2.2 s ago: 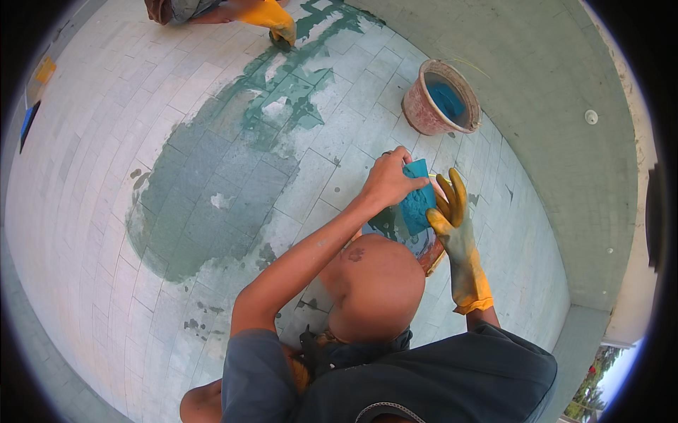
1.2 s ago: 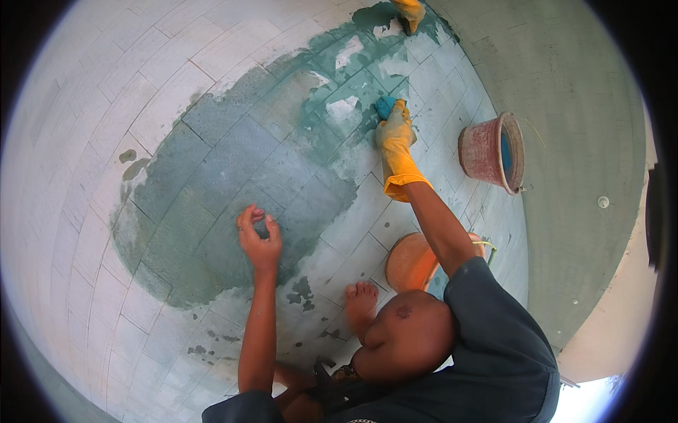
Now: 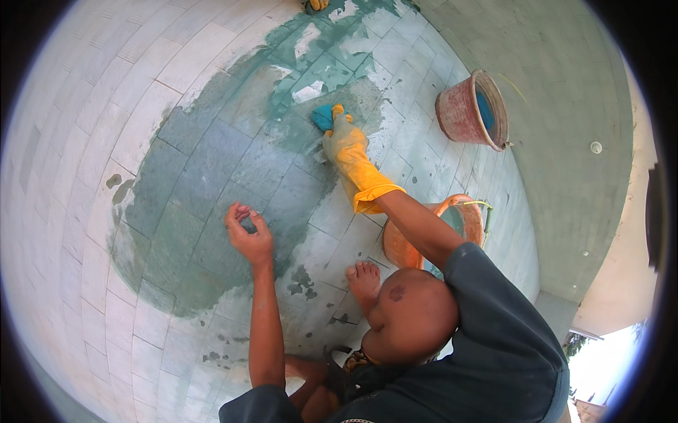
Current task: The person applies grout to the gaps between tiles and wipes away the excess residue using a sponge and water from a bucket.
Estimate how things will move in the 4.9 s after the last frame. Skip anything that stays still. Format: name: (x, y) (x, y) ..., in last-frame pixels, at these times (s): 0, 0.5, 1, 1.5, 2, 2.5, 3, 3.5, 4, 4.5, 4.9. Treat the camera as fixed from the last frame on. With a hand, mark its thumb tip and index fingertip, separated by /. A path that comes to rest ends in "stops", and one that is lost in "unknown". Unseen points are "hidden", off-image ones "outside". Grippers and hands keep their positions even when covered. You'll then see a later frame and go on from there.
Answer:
teal sponge: (323, 116) (325, 103) (280, 128) (268, 99) (309, 146) (281, 78) (340, 61) (292, 104) (316, 74) (333, 93) (330, 79)
right hand: (331, 131)/(340, 108) (335, 108)/(332, 86) (299, 134)/(292, 106) (288, 102)/(266, 86) (332, 147)/(302, 137) (297, 79)/(278, 62) (348, 69)/(336, 47) (308, 108)/(293, 85) (327, 80)/(320, 58) (347, 76)/(356, 55) (328, 92)/(344, 61)

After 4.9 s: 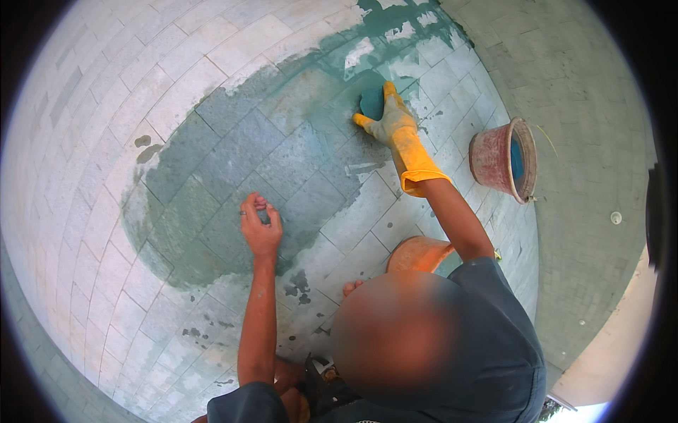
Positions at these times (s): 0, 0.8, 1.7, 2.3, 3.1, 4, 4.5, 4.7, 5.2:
teal sponge: (371, 98) (357, 84) (339, 118) (312, 97) (326, 186) (304, 75) (270, 130) (377, 163) (456, 280)
left hand: (266, 206)/(257, 193) (264, 210)/(256, 196) (263, 209)/(253, 196) (262, 207)/(253, 195) (262, 206)/(252, 193) (265, 211)/(254, 197) (262, 207)/(251, 194) (264, 195)/(253, 184) (250, 209)/(241, 193)
right hand: (366, 111)/(388, 84) (359, 103)/(370, 79) (354, 138)/(349, 110) (328, 108)/(311, 86) (348, 194)/(318, 182) (311, 83)/(322, 58) (289, 139)/(286, 116) (394, 154)/(371, 131) (454, 287)/(451, 271)

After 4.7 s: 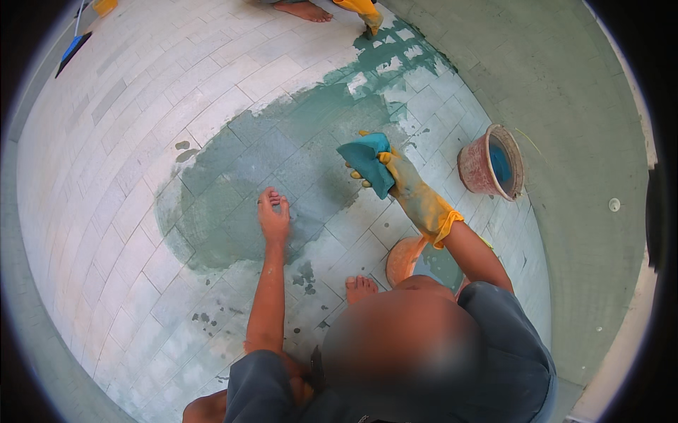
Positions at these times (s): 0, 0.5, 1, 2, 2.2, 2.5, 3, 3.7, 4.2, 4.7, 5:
teal sponge: (368, 161) (452, 270) (431, 260) (448, 263) (449, 259) (434, 250) (444, 260) (456, 264) (461, 272) (464, 260) (463, 257)
left hand: (282, 198)/(273, 188) (270, 206)/(263, 193) (275, 206)/(269, 194) (289, 227)/(287, 218) (286, 221)/(285, 214) (270, 224)/(268, 217) (276, 212)/(277, 205) (289, 219)/(290, 215) (344, 223)/(345, 214) (463, 258)/(465, 232) (470, 256)/(460, 235)
right hand: (378, 150)/(363, 138) (451, 275)/(447, 262) (427, 265)/(426, 255) (444, 257)/(439, 255) (447, 252)/(438, 258) (426, 252)/(422, 250) (438, 273)/(437, 259) (454, 257)/(444, 265) (478, 258)/(460, 252) (474, 250)/(457, 241) (475, 264)/(490, 238)

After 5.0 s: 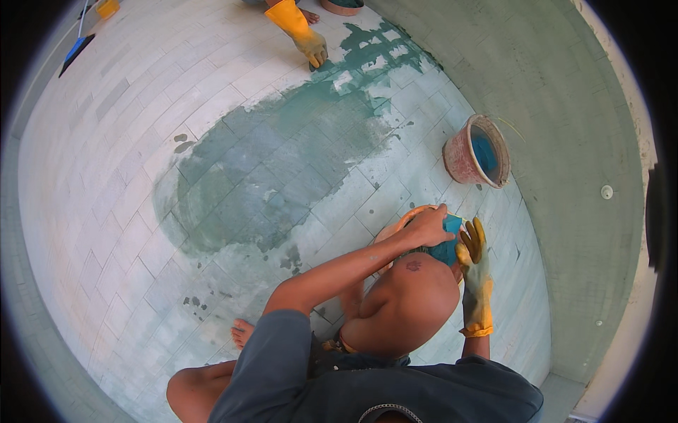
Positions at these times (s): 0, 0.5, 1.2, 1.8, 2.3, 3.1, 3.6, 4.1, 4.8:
teal sponge: (447, 239) (468, 205) (389, 99) (389, 92) (395, 96) (388, 115) (395, 98) (376, 100) (315, 108)
left hand: (454, 237)/(443, 218) (405, 178)/(400, 166) (288, 193)/(281, 179) (285, 191)/(280, 179) (291, 190)/(286, 178) (278, 192)/(275, 182) (282, 191)/(280, 183) stops
right hand: (458, 245)/(473, 221) (473, 204)/(473, 188) (393, 105)/(401, 94) (389, 97)/(394, 85) (397, 102)/(400, 91) (389, 103)/(404, 99) (393, 103)/(403, 95) (374, 104)/(388, 97) (314, 117)/(319, 103)

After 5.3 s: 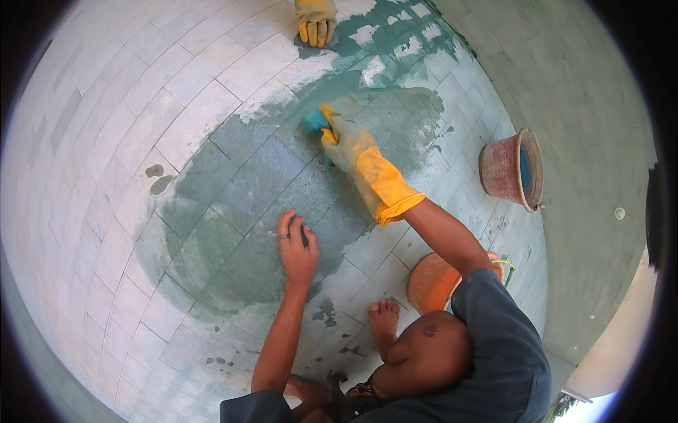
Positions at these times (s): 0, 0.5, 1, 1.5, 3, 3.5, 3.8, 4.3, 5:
teal sponge: (315, 122) (356, 73) (310, 110) (295, 164) (468, 293) (458, 293) (453, 294) hidden hidden
orange bucket with yellow handle: (448, 283) (448, 283) (448, 283) (448, 283) (456, 272) (441, 282) (448, 281) (473, 248) (479, 213)
left hand: (304, 229)/(301, 220) (308, 228)/(305, 220) (310, 227)/(307, 219) (315, 222)/(295, 208) (453, 302)/(470, 282) (468, 312)/(490, 289) (460, 270)/(443, 259) (474, 231)/(455, 229) (487, 198)/(466, 199)
right hand: (326, 137)/(330, 117) (359, 77)/(367, 70) (317, 126)/(320, 114) (307, 172)/(303, 157) (475, 306)/(472, 299) (474, 307)/(472, 299) (473, 298)/(475, 287) (504, 260)/(504, 246) (507, 227)/(504, 221)

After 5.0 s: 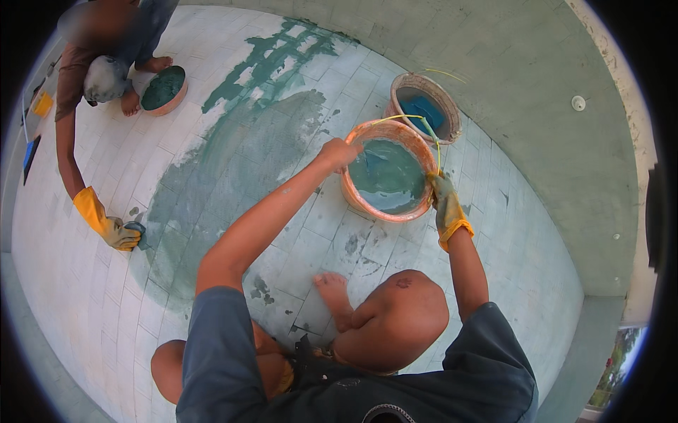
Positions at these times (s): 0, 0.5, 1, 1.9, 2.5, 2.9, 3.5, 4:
teal sponge: hidden hidden hidden hidden (404, 157) (405, 153) (405, 147) (406, 142)
left hand: (362, 148)/(349, 160) (375, 156)/(361, 130) (423, 193)/(414, 162) (377, 207)/(373, 201) (408, 163)/(399, 147) (422, 132)/(425, 142) (419, 158)/(407, 171) (424, 133)/(406, 150)
right hand: (428, 172)/(426, 168) (586, 58)/(593, 55) unknown

